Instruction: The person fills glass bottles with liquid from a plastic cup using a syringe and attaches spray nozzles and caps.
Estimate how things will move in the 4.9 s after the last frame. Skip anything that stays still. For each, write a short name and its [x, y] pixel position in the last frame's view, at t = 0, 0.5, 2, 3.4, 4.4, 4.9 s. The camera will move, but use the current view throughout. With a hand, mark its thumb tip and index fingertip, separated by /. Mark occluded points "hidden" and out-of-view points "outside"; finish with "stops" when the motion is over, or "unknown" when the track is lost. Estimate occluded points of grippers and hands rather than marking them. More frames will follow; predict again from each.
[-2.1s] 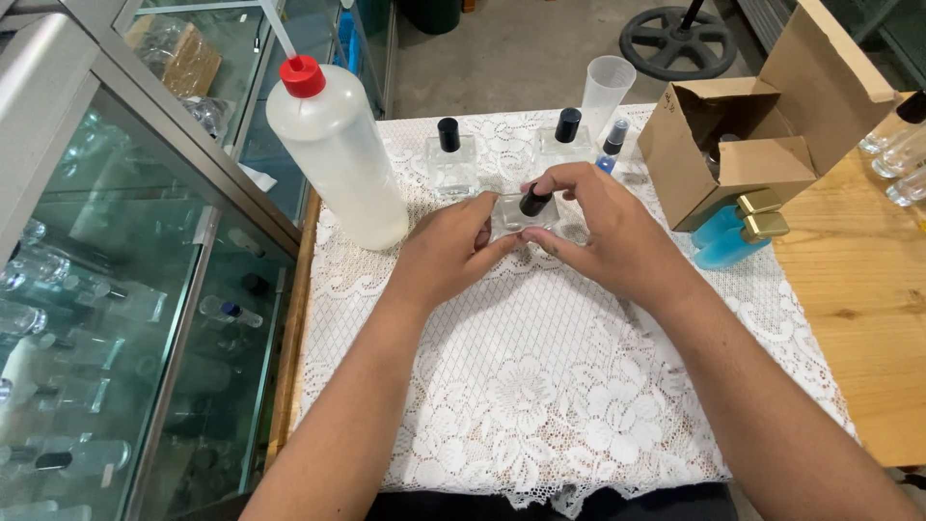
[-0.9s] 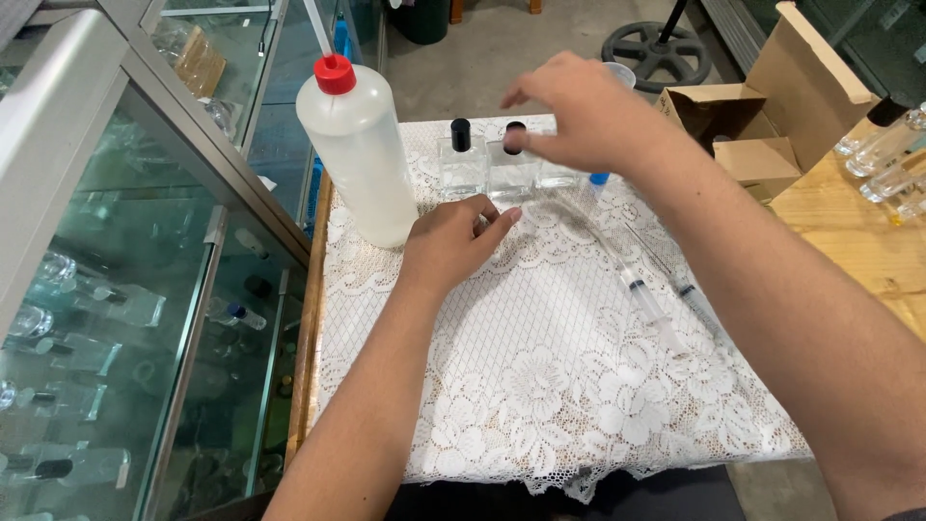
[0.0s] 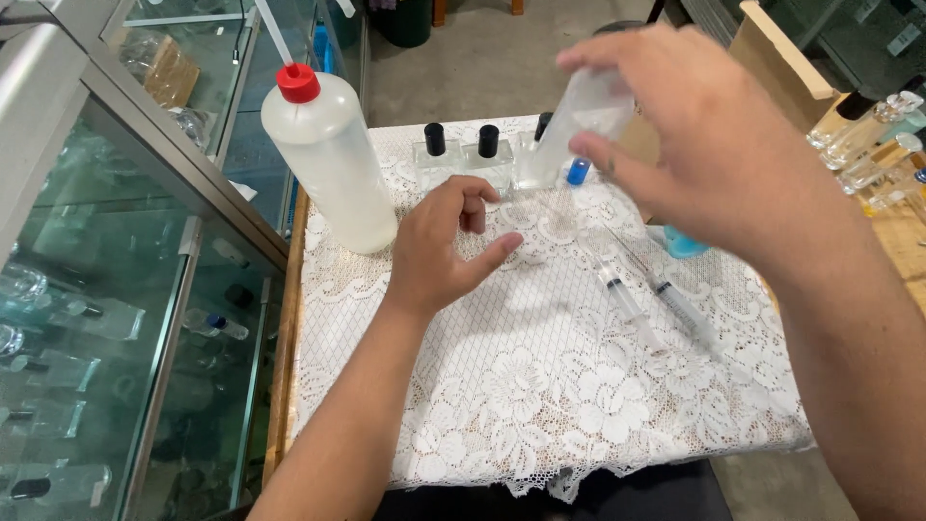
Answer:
translucent plastic measuring cup: [579, 123] [528, 210] [532, 232] [525, 234] [524, 261] [524, 261]
plastic syringe with tube tip: [627, 302] [636, 310] [605, 160] [604, 178] [772, 328] [634, 347]
left hand: [522, 240]/[496, 203] [541, 248]/[529, 198] [528, 281]/[544, 215] [524, 279]/[524, 239] [524, 228]/[509, 199] [624, 312]/[654, 308]
right hand: [576, 148]/[564, 70] [615, 335]/[605, 288] [642, 105]/[616, 179] [662, 144]/[613, 193] [814, 374]/[827, 343] [652, 383]/[673, 368]

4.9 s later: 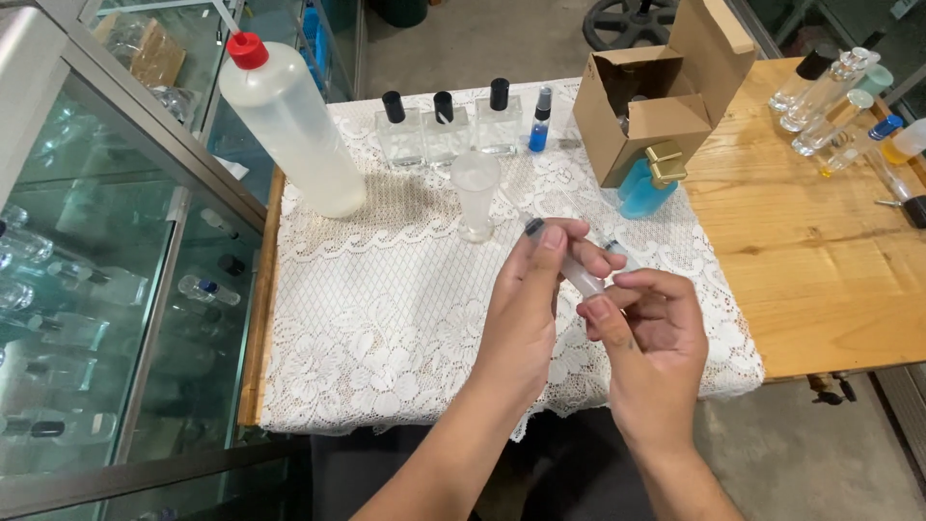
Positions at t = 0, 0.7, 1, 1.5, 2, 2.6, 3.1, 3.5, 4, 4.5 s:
translucent plastic measuring cup: [476, 195] [476, 195] [476, 195] [476, 195] [476, 195] [476, 195] [476, 195] [480, 191] [479, 178] [478, 173]
plastic syringe with tube tip: [574, 271] [575, 284] [578, 317] [584, 303] [590, 302] [592, 320] [625, 303] [597, 271] [596, 256] [596, 256]
left hand: [552, 229]/[587, 231] [568, 236]/[595, 284] [559, 232]/[587, 285] [578, 253]/[602, 304] [590, 263]/[618, 315] [601, 278]/[621, 338] [583, 289]/[576, 276] [490, 242]/[470, 214] [485, 229]/[467, 221] [470, 227]/[467, 216]
right hand: [592, 303]/[612, 291] [573, 368]/[589, 363] [575, 383]/[588, 384] [583, 386]/[601, 386] [595, 379]/[612, 386] [593, 395]/[612, 399] [624, 367]/[636, 361] [608, 308]/[613, 303] [549, 122]/[552, 137] [536, 142]/[546, 140]

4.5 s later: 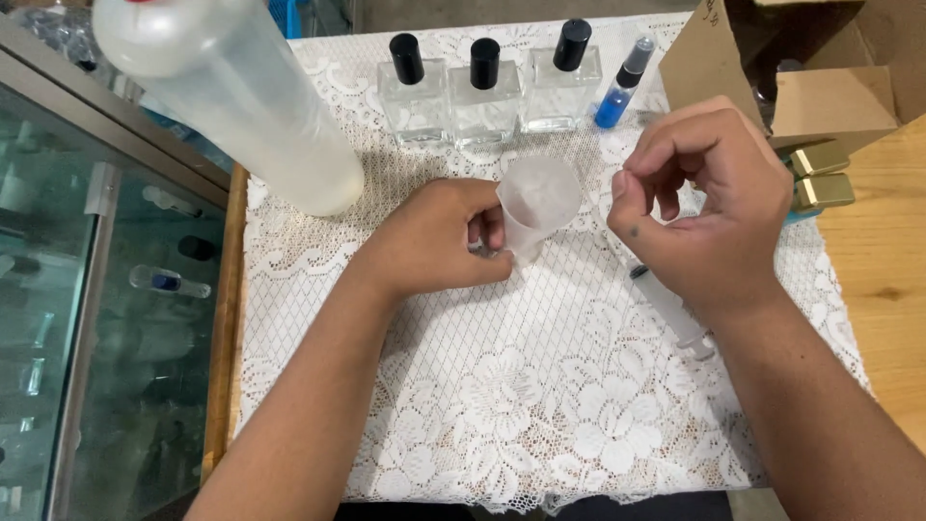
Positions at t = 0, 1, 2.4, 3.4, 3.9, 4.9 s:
translucent plastic measuring cup: [532, 211] [537, 195] [535, 193] [536, 200] stops
left hand: [506, 265]/[504, 250] [533, 257]/[514, 228] [525, 258]/[505, 225] [488, 223]/[511, 227] [484, 171]/[509, 198] [478, 161]/[496, 191]
right hand: [624, 166]/[646, 174] [618, 167]/[631, 173] [676, 165]/[684, 219] [678, 184]/[650, 248] [649, 164]/[617, 175] [614, 176]/[634, 170]

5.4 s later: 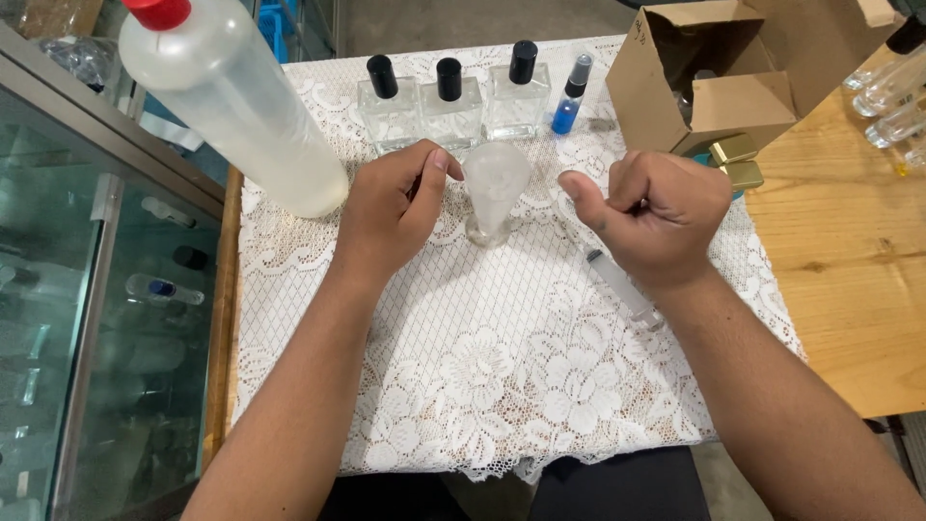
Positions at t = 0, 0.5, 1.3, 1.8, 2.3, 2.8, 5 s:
left hand: [443, 156]/[458, 185] [456, 171]/[459, 196] [460, 180]/[463, 203] [458, 176]/[470, 194] [458, 176]/[470, 194] [436, 150]/[451, 164] unknown
right hand: [571, 178]/[624, 218] [630, 194]/[631, 228] [637, 178]/[611, 201] [568, 181]/[572, 177] [588, 171]/[604, 184] [601, 174]/[623, 212] [581, 176]/[591, 202]

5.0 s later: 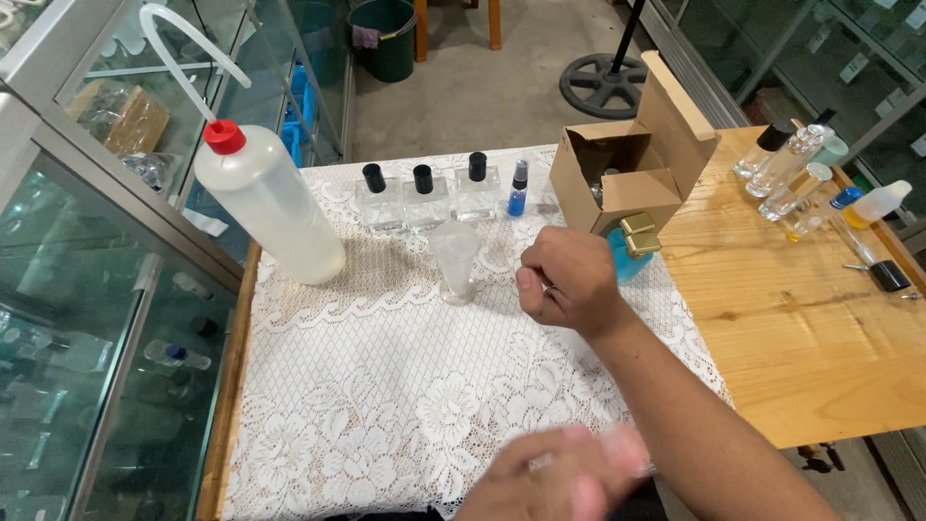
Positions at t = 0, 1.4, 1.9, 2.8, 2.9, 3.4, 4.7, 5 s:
translucent plastic measuring cup: [456, 260] [456, 260] [456, 260] [456, 260] [456, 260] [462, 233] [474, 232] [476, 230]
right hand: [521, 252]/[532, 272] [658, 281]/[601, 218] [664, 299]/[600, 228] [644, 319]/[611, 342] [620, 297]/[609, 323] [570, 183]/[574, 220] [527, 208]/[534, 200] [521, 212]/[531, 209]

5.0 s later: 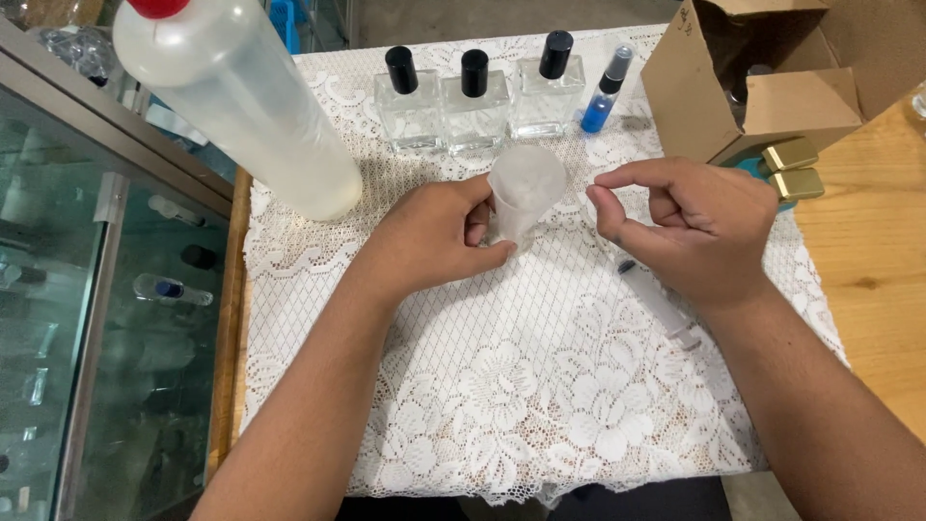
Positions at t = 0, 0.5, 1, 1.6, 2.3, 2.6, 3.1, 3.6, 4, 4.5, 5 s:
right hand: [594, 183]/[611, 180] [602, 187]/[612, 183] [625, 177]/[637, 187] [662, 175]/[660, 203] [678, 165]/[655, 217] [670, 179]/[651, 216] [663, 192]/[656, 246] [647, 155]/[636, 157] [618, 158]/[615, 159] [640, 163]/[632, 169] [644, 168]/[634, 173]

